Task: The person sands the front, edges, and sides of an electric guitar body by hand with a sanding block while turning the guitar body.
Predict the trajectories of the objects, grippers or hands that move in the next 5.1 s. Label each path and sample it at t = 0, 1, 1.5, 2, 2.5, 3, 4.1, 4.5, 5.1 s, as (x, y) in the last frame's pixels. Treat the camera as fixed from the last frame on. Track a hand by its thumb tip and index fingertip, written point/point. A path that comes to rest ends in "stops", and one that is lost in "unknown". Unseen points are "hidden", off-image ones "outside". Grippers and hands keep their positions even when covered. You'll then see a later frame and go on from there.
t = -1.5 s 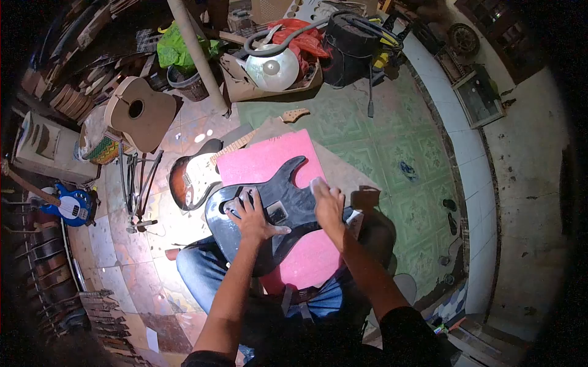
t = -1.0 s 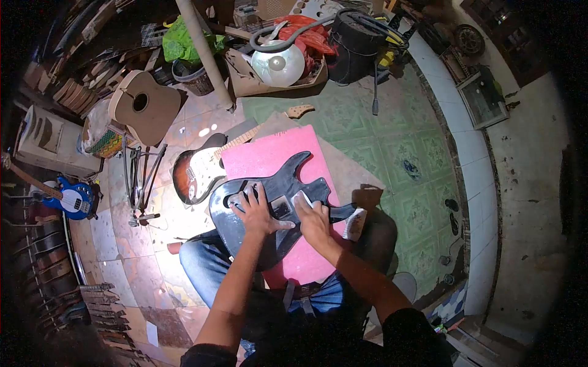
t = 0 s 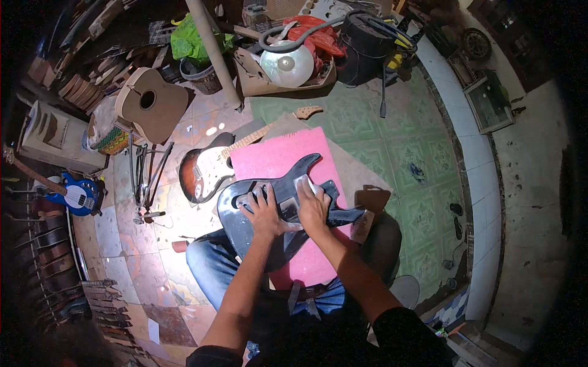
folded grey-white sandpaper: (304, 185) (298, 194) (308, 163) (300, 172) (309, 165) (301, 196) (312, 196) (310, 204) (314, 208)
right hand: (304, 196)/(299, 179) (301, 207)/(293, 193) (308, 176)/(304, 162) (305, 183)/(297, 169) (309, 180)/(304, 167) (308, 210)/(297, 195) (312, 208)/(307, 192) (318, 217)/(310, 201) (321, 222)/(311, 207)

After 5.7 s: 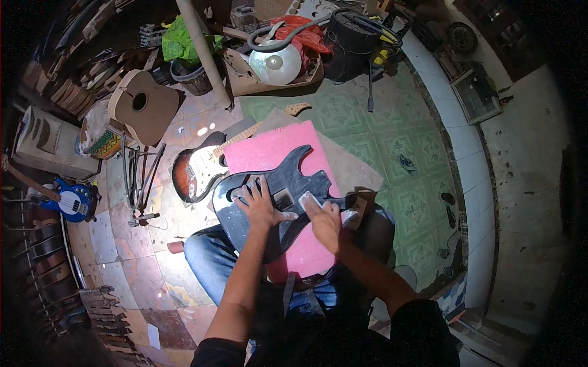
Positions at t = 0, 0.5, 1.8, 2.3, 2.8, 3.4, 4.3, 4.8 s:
folded grey-white sandpaper: (309, 202) (314, 203) (328, 202) (339, 203) (333, 205) (361, 202) (346, 221) (342, 222)
right hand: (320, 212)/(312, 197) (323, 217)/(318, 202) (330, 218)/(328, 201) (341, 218)/(340, 200) (340, 221)/(337, 203) (362, 208)/(364, 192) (344, 229)/(346, 212) (340, 230)/(341, 212)

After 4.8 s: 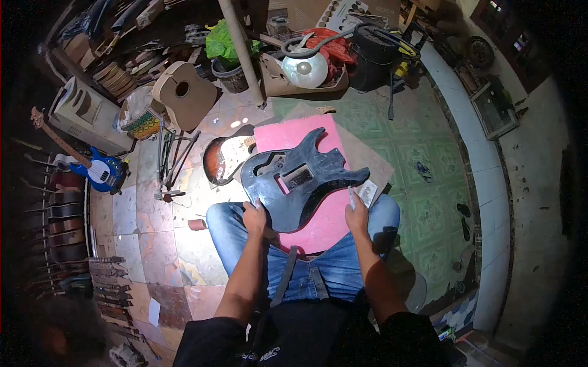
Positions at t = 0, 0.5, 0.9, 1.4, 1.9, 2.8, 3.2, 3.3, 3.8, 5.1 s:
folded grey-white sandpaper: (352, 198) (323, 190) (313, 191) (320, 183) (314, 207) (318, 203) (318, 201) (316, 210) (314, 188) (306, 205)
left hand: (258, 199)/(250, 206) (277, 207)/(262, 213) (275, 194)/(242, 186) stops
right hand: (349, 205)/(352, 189) (329, 204)/(321, 189) (327, 201)/(313, 194) (328, 201)/(317, 189) (325, 214)/(313, 209) (330, 216)/(315, 207) (329, 213)/(315, 201) (329, 217)/(311, 212) (322, 204)/(309, 191) (324, 218)/(303, 208)

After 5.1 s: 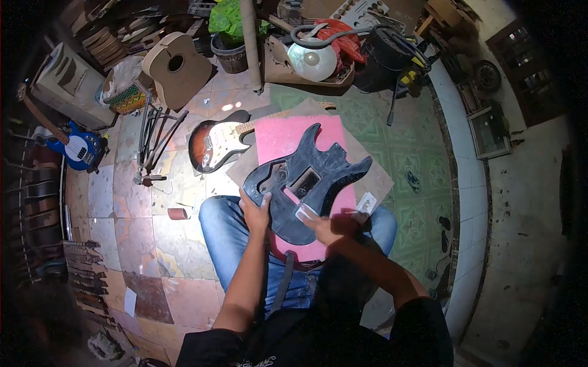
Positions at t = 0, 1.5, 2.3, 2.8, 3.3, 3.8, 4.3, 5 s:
dark electric guitar body: (302, 183) (305, 183) (304, 184) (303, 183) (302, 184) (302, 185) (304, 186) (321, 194)
folded grey-white sandpaper: (306, 214) (339, 180) (340, 172) (311, 206) (312, 205) (295, 223) (319, 222) (314, 237)
left hand: (269, 195)/(238, 187) (285, 199)/(265, 183) (286, 198)/(266, 183) (275, 200)/(265, 184) (256, 195)/(239, 185) (256, 192)/(242, 189) (263, 205)/(242, 199) (310, 245)/(306, 238)
right hand: (323, 229)/(301, 216) (344, 194)/(339, 176) (342, 192)/(338, 173) (322, 221)/(308, 205) (318, 222)/(308, 204) (303, 236)/(289, 218) (325, 234)/(316, 217) (323, 240)/(316, 233)

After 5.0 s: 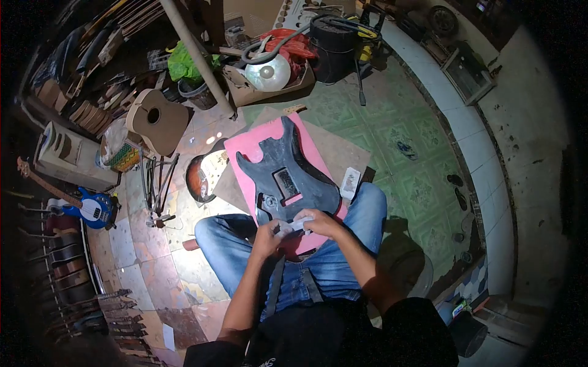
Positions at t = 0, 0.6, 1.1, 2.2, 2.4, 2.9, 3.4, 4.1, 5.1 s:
folded grey-white sandpaper: (294, 225) (288, 211) (301, 216) (332, 198) (333, 187) (321, 184) (311, 197) (310, 190) (333, 173)
white rectangular sanding pad: (350, 183) (348, 172) (307, 236) (337, 212) (336, 203) (323, 192) (310, 203) (310, 196) (335, 178)
left hand: (290, 232)/(287, 227) (278, 221)/(276, 215) (289, 220)/(288, 211) (278, 239)/(280, 216) (294, 238)/(289, 216) (303, 239)/(291, 220) (302, 237)/(290, 219) (302, 236)/(279, 211) (303, 238)/(279, 211)
right hand: (303, 226)/(296, 221) (339, 178)/(358, 166) (300, 230)/(299, 220) (333, 194)/(331, 192) (329, 191)/(334, 179) (324, 194)/(323, 179) (314, 210)/(311, 196) (312, 204)/(310, 189) (334, 182)/(335, 169)

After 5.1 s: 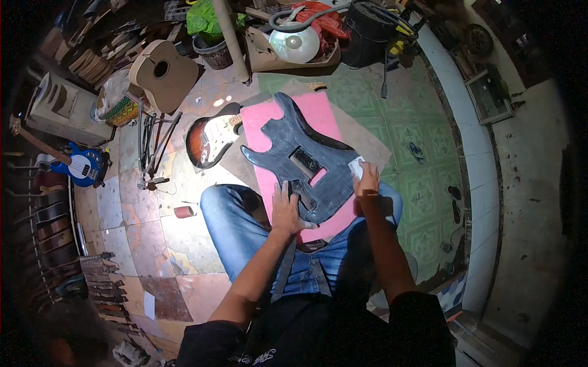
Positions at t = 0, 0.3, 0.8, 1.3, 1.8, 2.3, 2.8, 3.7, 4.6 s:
folded grey-white sandpaper: (356, 166) (335, 195) (359, 179) (336, 199) (314, 221) (344, 195) (340, 201) (353, 187) (331, 198)
white rectangular sanding pad: (356, 172) (334, 201) (358, 184) (334, 203) (314, 226) (343, 201) (339, 206) (351, 192) (330, 204)
left hand: (315, 229)/(294, 197) (314, 227)/(295, 195) (315, 228)/(294, 196) (302, 225)/(294, 194) (299, 221)/(292, 195) (324, 218)/(302, 193) (311, 205)/(304, 194) (314, 198)/(318, 194) (315, 198)/(315, 195)
right hand: (356, 175)/(360, 163) (336, 207)/(338, 195) (353, 196)/(357, 181) (338, 207)/(341, 197) (317, 231)/(319, 218) (343, 206)/(349, 192) (338, 211)/(347, 197) (343, 200)/(353, 187) (329, 209)/(335, 197)

